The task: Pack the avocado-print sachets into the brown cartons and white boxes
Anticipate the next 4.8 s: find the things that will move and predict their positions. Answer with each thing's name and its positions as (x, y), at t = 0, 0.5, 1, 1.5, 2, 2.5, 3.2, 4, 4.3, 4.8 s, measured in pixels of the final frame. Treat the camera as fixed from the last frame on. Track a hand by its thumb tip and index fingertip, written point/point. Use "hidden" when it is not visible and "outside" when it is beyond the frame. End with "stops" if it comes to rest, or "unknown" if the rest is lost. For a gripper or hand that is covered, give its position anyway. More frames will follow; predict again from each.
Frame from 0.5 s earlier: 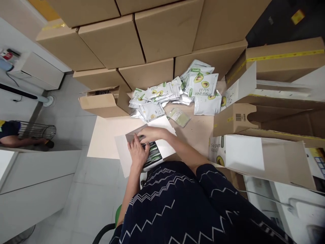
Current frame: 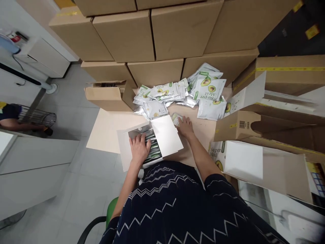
white box with flaps: (148, 145) (148, 145) (148, 145) (148, 145) (148, 145) (148, 145) (144, 147) (139, 146) (139, 145) (141, 141)
avocado-print sachet: (177, 120) (190, 112) (143, 125) (142, 133) (140, 134) (141, 134) hidden hidden hidden hidden
left hand: (149, 140)/(145, 133) (149, 139)/(143, 132) (149, 139)/(144, 131) (149, 139)/(143, 131) (149, 140)/(143, 134) (148, 140)/(143, 134) (162, 155)/(162, 144) (127, 165)/(132, 162) (110, 170)/(119, 160) (133, 149)/(134, 149)
right hand: (177, 126)/(179, 118) (187, 123)/(186, 122) (157, 126)/(153, 127) (144, 127)/(143, 128) (137, 130)/(137, 132) (142, 131)/(140, 132) (149, 125)/(145, 122) (157, 137)/(153, 130) (149, 133)/(146, 127) (148, 132)/(146, 128)

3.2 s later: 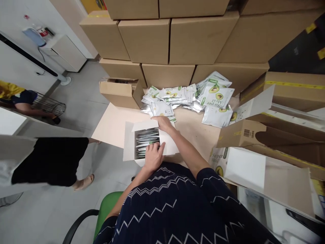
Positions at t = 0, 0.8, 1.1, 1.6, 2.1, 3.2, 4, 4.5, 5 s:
white box with flaps: (148, 142) (143, 141) (143, 140) (146, 136) (144, 136) (145, 140) (143, 133) (143, 133) (133, 132)
left hand: (164, 153)/(165, 142) (129, 158)/(134, 156) (114, 159)/(122, 151) (137, 143)/(138, 144) (135, 131)/(114, 122) (130, 154)/(132, 138) (131, 136)/(129, 131) (130, 135)/(123, 131) (121, 131)/(116, 126)
right hand: (155, 123)/(151, 120) (162, 135)/(158, 127) (154, 130)/(152, 124) (153, 129)/(152, 125) (150, 120)/(149, 106) (163, 138)/(154, 127) (151, 126)/(150, 117) (152, 124)/(153, 119) (141, 125)/(146, 123)

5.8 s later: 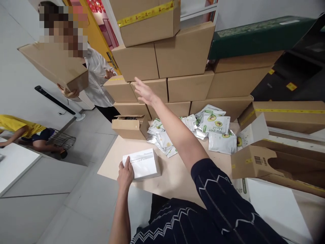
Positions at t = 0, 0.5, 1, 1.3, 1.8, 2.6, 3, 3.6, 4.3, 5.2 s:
white box with flaps: (142, 165) (142, 166) (134, 158) (128, 148) (129, 138) stops
white box with flaps: (282, 209) (282, 209) (282, 209) (282, 209) (282, 209) (251, 200) (241, 197) (180, 166) (170, 171) (177, 170)
left hand: (129, 162)/(128, 157) (130, 162)/(128, 157) (124, 154)/(124, 150) (120, 144)/(112, 143) (125, 137)/(113, 142) (210, 185)/(212, 181) (210, 187)/(208, 177) (183, 176)/(180, 176) (158, 195)/(164, 185) (164, 187)/(166, 187)
right hand: (135, 80)/(135, 76) (155, 156)/(160, 146) (141, 159)/(149, 147) (135, 148)/(142, 140) (142, 152)/(145, 147) unknown

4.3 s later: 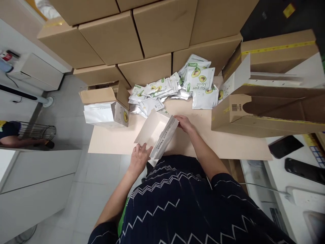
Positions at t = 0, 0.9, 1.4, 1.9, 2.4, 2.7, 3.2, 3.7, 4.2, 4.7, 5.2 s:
white box with flaps: (156, 136) (162, 134) (159, 131) (149, 134) (154, 133) (157, 132) (148, 136) (150, 137) (150, 136) (154, 133) (155, 131)
avocado-print sachet: (151, 105) (151, 105) (151, 105) (151, 105) (151, 105) (151, 105) (151, 105) (152, 106) (163, 102) (163, 103) (156, 146)
left hand: (146, 156)/(151, 148) (151, 150)/(153, 149) (162, 153)/(161, 149) (152, 154)/(153, 153) (158, 153)/(158, 153) (159, 153)/(160, 154) (152, 157)/(156, 155) (150, 157)/(154, 157) (150, 157)/(154, 157) (154, 152)/(157, 153) (157, 153)/(158, 152)
right hand: (175, 117)/(174, 117) (172, 143)/(166, 131) (170, 125)/(174, 112) (158, 127)/(158, 114) (164, 126)/(162, 113) (168, 122)/(167, 114) (161, 121)/(158, 118) (158, 113)/(154, 105) (173, 101)/(170, 101) (180, 105)/(175, 103) (149, 145)/(147, 144)

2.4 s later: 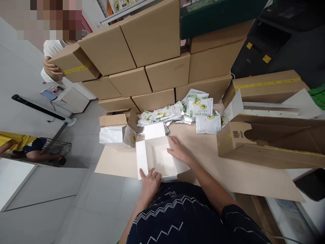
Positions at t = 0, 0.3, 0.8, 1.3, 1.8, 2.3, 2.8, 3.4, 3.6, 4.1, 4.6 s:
avocado-print sachet: (157, 130) (157, 130) (157, 130) (158, 129) (168, 127) (164, 130) (159, 171) (157, 169) (160, 172) (166, 171) (167, 172)
left hand: (161, 178)/(162, 179) (163, 179)/(164, 180) (156, 182)/(160, 181) (153, 183)/(157, 183) (153, 182)/(157, 183) (158, 177)/(161, 178) (160, 178)/(162, 177) (162, 177)/(161, 176) (162, 177)/(161, 174) (162, 177)/(162, 169) (162, 177)/(162, 171)
right hand: (168, 149)/(167, 137) (172, 146)/(172, 138) (165, 144)/(163, 141) (164, 136)/(160, 129) (177, 126)/(175, 126) (180, 132)/(176, 130) (153, 168)/(151, 167) (163, 170)/(163, 170) (162, 172)/(164, 173) (177, 147)/(172, 147) (195, 127)/(209, 120)

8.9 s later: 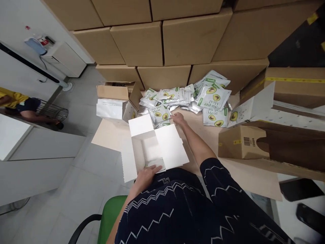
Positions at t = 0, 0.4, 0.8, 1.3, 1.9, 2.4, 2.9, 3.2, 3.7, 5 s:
white box with flaps: (150, 149) (151, 149) (153, 148) (158, 145) (156, 144) (156, 142) (155, 141) (155, 142) stops
avocado-print sachet: (155, 163) (156, 164) (157, 164) (162, 160) hidden hidden hidden hidden hidden hidden
avocado-print sachet: (161, 116) (162, 117) (185, 127) (197, 114) (155, 152) (154, 158) (162, 158) (163, 156) (164, 156) hidden
avocado-print sachet: hidden hidden hidden (189, 130) (189, 130) (189, 130) (189, 130) (188, 129) (187, 128) (147, 146)
left hand: (151, 174)/(161, 166) (153, 174)/(163, 166) (153, 172)/(163, 166) (159, 167)/(168, 163) (162, 167)/(162, 164) (161, 165)/(162, 162) (161, 164)/(158, 160) (161, 166)/(159, 162) (160, 165)/(161, 161) (171, 168)/(176, 158)
right hand: (170, 116)/(173, 118) (169, 120)/(173, 121) (193, 130)/(195, 134) (200, 118)/(200, 117) (168, 149)/(165, 149) (162, 161)/(160, 157) (161, 161)/(158, 159) (176, 126)/(173, 126) (187, 127)/(190, 128) (165, 144)/(150, 139)

